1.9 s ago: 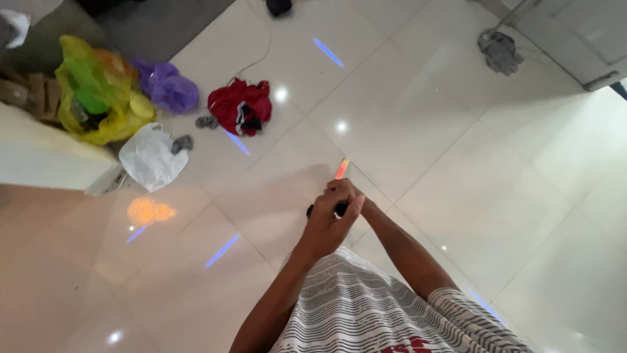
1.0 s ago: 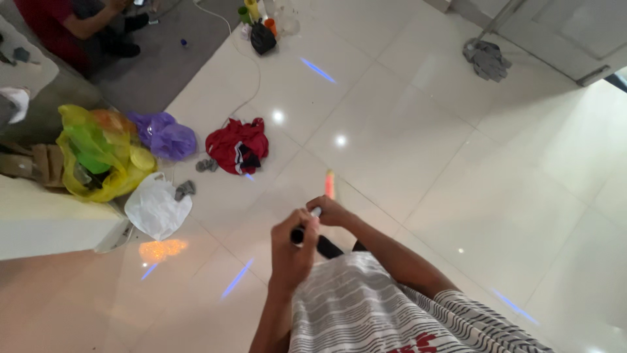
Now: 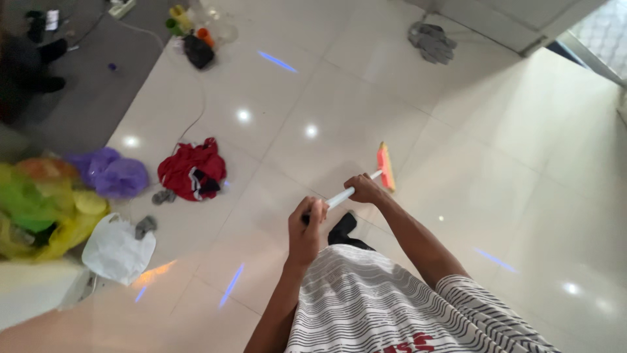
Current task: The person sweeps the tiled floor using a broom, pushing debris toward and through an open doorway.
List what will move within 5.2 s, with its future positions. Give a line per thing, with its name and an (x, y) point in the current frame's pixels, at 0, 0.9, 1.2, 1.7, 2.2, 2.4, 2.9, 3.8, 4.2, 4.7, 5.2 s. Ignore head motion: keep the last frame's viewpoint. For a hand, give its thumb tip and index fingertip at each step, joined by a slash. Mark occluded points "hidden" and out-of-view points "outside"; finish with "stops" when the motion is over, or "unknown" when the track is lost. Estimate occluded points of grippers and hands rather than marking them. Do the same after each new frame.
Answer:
broom with pink head and white handle: (380, 172) (321, 162) (364, 149) (403, 158) (345, 94) (315, 58) (376, 69) (340, 41) (297, 2) (391, 37) (443, 86)
left hand: (318, 200)/(320, 216) (392, 177)/(384, 189) (391, 166)/(382, 183) (362, 164)/(358, 183) (390, 127)/(378, 133) (403, 109)/(392, 109) (370, 51)/(361, 57) outside/(320, 22) (357, 22)/(351, 31) (369, 0)/(360, 17) outside/(407, 17)
right hand: (348, 193)/(348, 192) (323, 190)/(322, 180) (348, 183)/(350, 179) (363, 182)/(365, 178) (329, 136)/(334, 133) (325, 98)/(325, 93) (351, 116)/(349, 107) (318, 99)/(313, 95) (304, 52)/(304, 49) (362, 90)/(366, 89) (392, 117)/(392, 117)

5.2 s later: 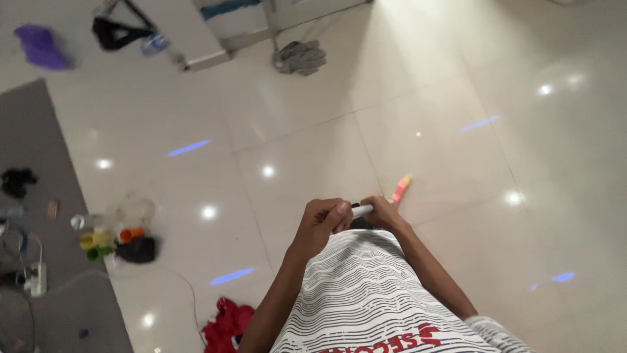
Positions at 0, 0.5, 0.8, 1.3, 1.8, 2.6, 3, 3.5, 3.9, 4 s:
broom with pink head and white handle: (398, 194) (449, 244) (463, 198) (472, 150) (518, 192) (496, 71) (524, 9) (527, 129) (527, 120) (534, 91)
left hand: (342, 201)/(342, 227) (462, 195)/(426, 206) (514, 211)/(485, 220) (563, 236)/(511, 231) (575, 175)/(520, 184) (576, 110)/(533, 117) (610, 46)/(579, 66) (545, 44)/(515, 57) (553, 63)/(526, 63) (576, 41)/(548, 45)
right hand: (366, 214)/(365, 213) (401, 231)/(403, 234) (444, 204)/(425, 203) (432, 172)/(436, 177) (462, 183)/(464, 184) (448, 109)/(450, 117) (458, 68)/(462, 77) (462, 141)/(464, 144) (462, 139)/(463, 142) (470, 117)/(472, 119)

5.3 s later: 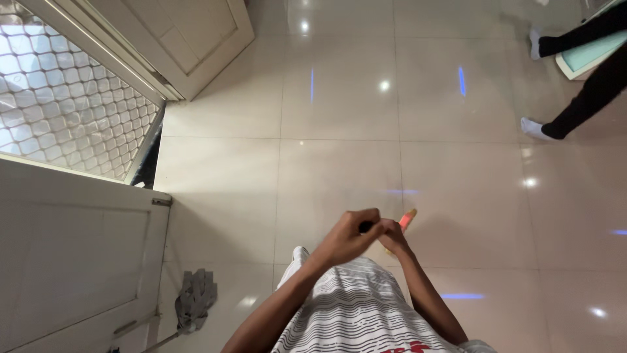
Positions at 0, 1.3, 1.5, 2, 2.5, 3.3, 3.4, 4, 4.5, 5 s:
broom with pink head and white handle: (405, 222) (435, 216) (444, 228) (364, 184) (371, 166) (371, 141) (360, 131) (329, 114) (325, 103) (299, 97)
left hand: (384, 224)/(375, 232) (435, 212)/(423, 225) (433, 215)/(433, 224) (472, 225)/(446, 236) (466, 192)/(436, 205) (395, 123)/(377, 144) (388, 111)/(366, 133) (405, 111)/(387, 126) (392, 95)/(377, 112) (351, 75)/(335, 95)
right hand: (372, 227)/(373, 225) (399, 217)/(402, 219) (405, 222)/(407, 226) (363, 200)/(369, 207) (368, 187)/(374, 192) (362, 173)/(361, 175) (355, 170)/(356, 170) (335, 151)/(343, 146) (333, 143)/(339, 138) (307, 133)/(312, 130)

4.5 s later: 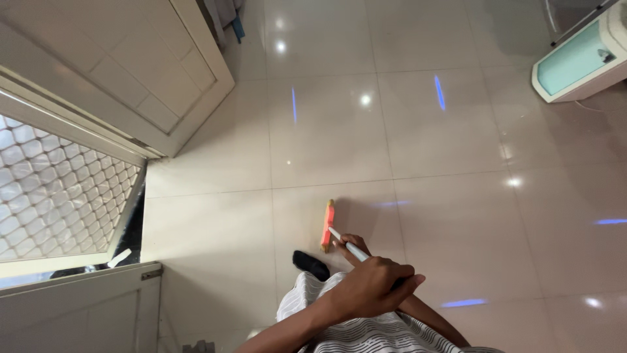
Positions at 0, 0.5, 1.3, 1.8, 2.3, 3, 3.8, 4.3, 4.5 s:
broom with pink head and white handle: (331, 229) (302, 222) (293, 211) (369, 202) (298, 209) (307, 202) (266, 177) (232, 142) (255, 129)
left hand: (419, 281)/(402, 290) (370, 254)/(352, 270) (350, 239)/(337, 253) (317, 214)/(312, 237) (289, 233)/(285, 257) (316, 251)/(315, 260) (301, 191)/(291, 216) (288, 143)/(278, 161) (272, 114)/(265, 137)
right hand: (339, 248)/(344, 241) (309, 236)/(313, 231) (298, 228)/(307, 227) (334, 213)/(345, 216) (283, 228)/(290, 227) (301, 220)/(312, 219) (278, 206)/(281, 199) (253, 174)/(262, 174) (277, 158)/(276, 157)

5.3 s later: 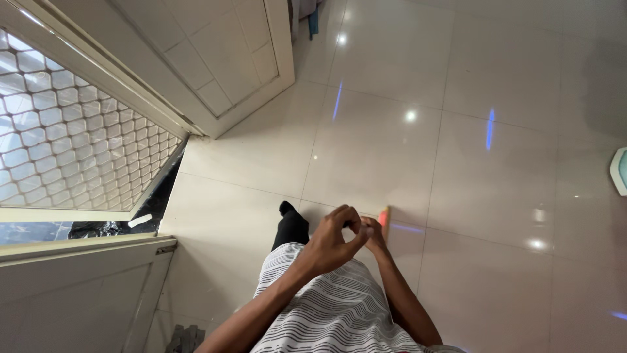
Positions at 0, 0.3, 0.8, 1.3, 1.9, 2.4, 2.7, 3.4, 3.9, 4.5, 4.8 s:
broom with pink head and white handle: (383, 221) (338, 191) (312, 193) (351, 197) (208, 172) (183, 158) (234, 150) (140, 179) (68, 178) outside outside
left hand: (370, 232)/(355, 232) (383, 240)/(362, 235) (384, 256)/(373, 253) (336, 201)/(330, 218) (329, 193)/(317, 204) (198, 150)/(203, 172) (153, 157)/(168, 178) (114, 151)/(131, 175) (34, 136)/(58, 156) outside outside
right hand: (354, 220)/(358, 226) (334, 213)/(337, 218) (321, 203)/(333, 212) (347, 196)/(346, 211) (256, 186)/(270, 190) (224, 173)/(231, 170) (256, 174)/(261, 176) (172, 184)/(191, 184) (120, 179)/(119, 169) (77, 183)/(93, 177) (51, 193)/(67, 186)

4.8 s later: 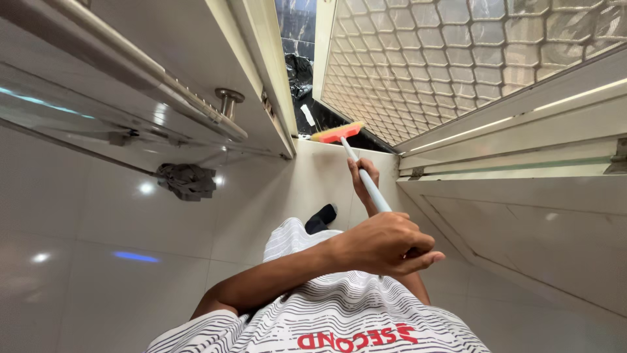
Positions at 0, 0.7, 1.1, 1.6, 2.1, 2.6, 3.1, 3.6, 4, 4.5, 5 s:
broom with pink head and white handle: (343, 139) (398, 216) (349, 199) (315, 145) (315, 193) (276, 290) (258, 304) (223, 349) outside outside (269, 339)
left hand: (437, 263)/(411, 261) (424, 227)/(398, 237) (438, 247)/(403, 249) (426, 275)/(399, 274) (416, 289)/(387, 285) (345, 333)/(339, 290) (272, 327)/(248, 297) (254, 328)/(249, 316) (257, 323)/(253, 323) (276, 314)/(269, 309) (303, 267)/(298, 261)
right hand: (349, 160)/(357, 172) (405, 207)/(396, 212) (356, 194)/(359, 201) (328, 170)/(338, 177) (324, 197)/(336, 197) (297, 258)/(299, 243) (259, 298)/(277, 297) outside outside outside (318, 292)/(323, 293)

